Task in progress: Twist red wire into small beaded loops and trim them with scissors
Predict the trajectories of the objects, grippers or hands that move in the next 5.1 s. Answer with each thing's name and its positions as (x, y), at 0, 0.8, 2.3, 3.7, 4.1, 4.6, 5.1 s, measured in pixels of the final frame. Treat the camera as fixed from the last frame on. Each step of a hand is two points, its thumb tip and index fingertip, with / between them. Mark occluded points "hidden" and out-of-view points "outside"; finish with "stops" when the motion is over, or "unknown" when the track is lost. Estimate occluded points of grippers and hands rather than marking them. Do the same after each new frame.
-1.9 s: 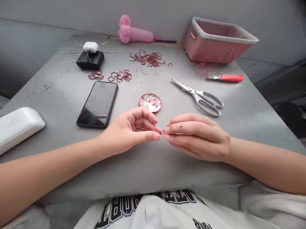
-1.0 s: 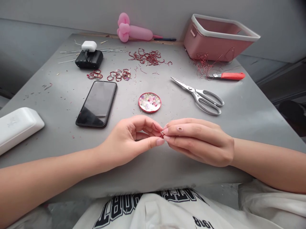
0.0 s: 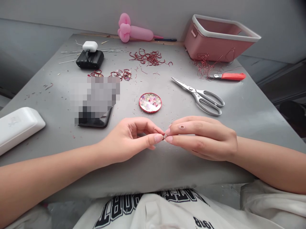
small red wire loop with bead: (164, 136) (162, 136) (160, 139) (163, 147) (160, 146) (160, 145) (161, 150)
left hand: (170, 144)/(163, 138) (168, 147)/(161, 138) (161, 144)/(161, 142) (163, 150)/(160, 154) (156, 146)/(156, 150) (158, 147)/(158, 149) (161, 153)/(157, 144)
right hand: (177, 138)/(169, 145) (169, 137)/(163, 139) (166, 140)/(164, 142) (173, 149)/(169, 154) (166, 148)/(166, 153) (166, 147)/(167, 151) (168, 149)/(168, 154)

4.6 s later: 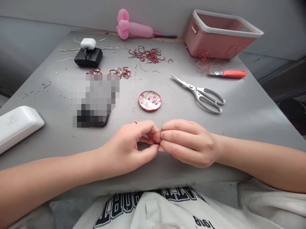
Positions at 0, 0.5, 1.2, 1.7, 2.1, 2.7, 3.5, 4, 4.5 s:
small red wire loop with bead: (159, 143) (161, 149) (161, 147) (163, 137) (165, 139) (164, 150) (164, 146) (161, 146) (162, 142)
left hand: (157, 146)/(157, 147) (160, 151)/(157, 143) (161, 145)/(152, 139) (158, 139)/(151, 137) (160, 143)/(161, 137) (167, 163)/(163, 146) (163, 151)/(160, 149) (156, 144)/(156, 148) (158, 142)/(158, 149)
right hand: (166, 145)/(166, 150) (167, 148)/(167, 153) (166, 145)/(169, 152) (169, 133)/(170, 142) (170, 138)/(169, 145) (171, 148)/(170, 153) (169, 145)/(168, 153) (170, 145)/(166, 151) (166, 139)/(167, 143)

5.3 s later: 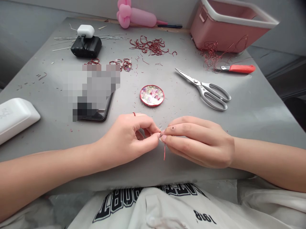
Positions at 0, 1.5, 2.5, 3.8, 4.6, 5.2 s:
small red wire loop with bead: (161, 135) (166, 133) (164, 129) (166, 124) (168, 131) (165, 131)
left hand: (157, 135)/(158, 143) (168, 134)/(164, 135) (158, 129)/(163, 133) (159, 127)/(162, 133) (159, 131)/(163, 137) (155, 129)/(161, 135)
right hand: (169, 141)/(167, 146) (170, 127)/(169, 132) (165, 127)/(168, 129) (171, 121)/(161, 126) (175, 124)/(167, 132) (167, 126)/(165, 132)

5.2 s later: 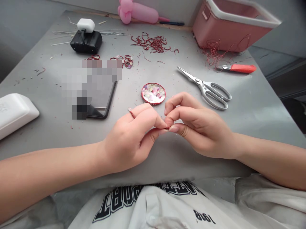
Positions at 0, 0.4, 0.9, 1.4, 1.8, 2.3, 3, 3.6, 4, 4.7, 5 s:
small red wire loop with bead: (167, 128) (162, 115) (163, 117) (164, 118) (163, 119) (166, 123) (167, 130) (165, 135) (170, 137) (172, 136) (176, 151)
left hand: (158, 127)/(164, 133) (161, 114)/(158, 118) (162, 120)/(161, 121) (158, 121)/(161, 124) (155, 121)/(159, 125) (164, 125)/(164, 126) (166, 131)/(160, 134) (158, 134)/(158, 143) (161, 137)/(162, 145) (164, 137)/(168, 143) (169, 150)/(173, 154)
right hand: (169, 124)/(167, 130) (169, 120)/(171, 119) (167, 121)/(165, 124) (169, 121)/(168, 125) (165, 121)/(173, 131) (168, 125)/(172, 128) (179, 130)/(176, 141) (179, 142)/(175, 150) (173, 127)/(176, 137) (175, 128)/(176, 136) (177, 137)/(181, 143)

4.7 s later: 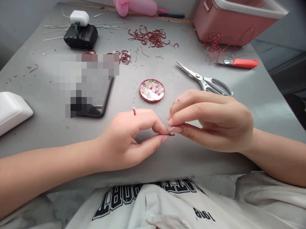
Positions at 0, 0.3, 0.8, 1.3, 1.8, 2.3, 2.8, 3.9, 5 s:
small red wire loop with bead: (171, 134) (175, 151) (165, 121) (166, 123) (163, 124) (164, 119) (164, 122) (165, 120) (167, 138)
left hand: (163, 135)/(167, 142) (168, 149)/(172, 153) (162, 123)/(161, 124) (161, 126)/(164, 132) (153, 122)/(158, 127) (163, 122)/(160, 122) (158, 123)/(161, 126) (160, 121)/(160, 122) (163, 139)/(159, 141)
right hand: (174, 127)/(175, 135) (175, 136)/(180, 142) (168, 112)/(171, 108) (171, 122)/(165, 129) (162, 125)/(162, 131) (168, 117)/(169, 122) (167, 123)/(170, 129) (171, 121)/(172, 125) (176, 133)/(186, 145)

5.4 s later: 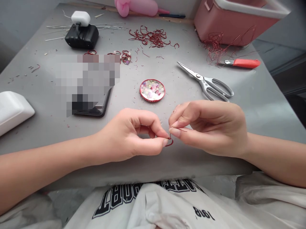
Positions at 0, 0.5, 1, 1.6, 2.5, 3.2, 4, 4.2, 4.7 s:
small red wire loop with bead: (169, 141) (171, 147) (164, 122) (166, 122) (164, 123) (165, 125) (164, 127) (165, 125) (164, 124)
left hand: (163, 142)/(162, 147) (163, 146)/(165, 151) (165, 123)/(165, 121) (163, 125)/(164, 123) (162, 126)/(160, 128) (160, 126)/(160, 131) (156, 124)/(163, 130) (156, 123)/(162, 130) (161, 123)/(162, 126)
right hand: (173, 130)/(183, 139) (167, 124)/(184, 140) (169, 121)/(161, 124) (168, 124)/(170, 115) (169, 124)/(172, 133) (162, 119)/(171, 130) (171, 122)/(166, 128) (169, 121)/(168, 126) (171, 124)/(161, 133)

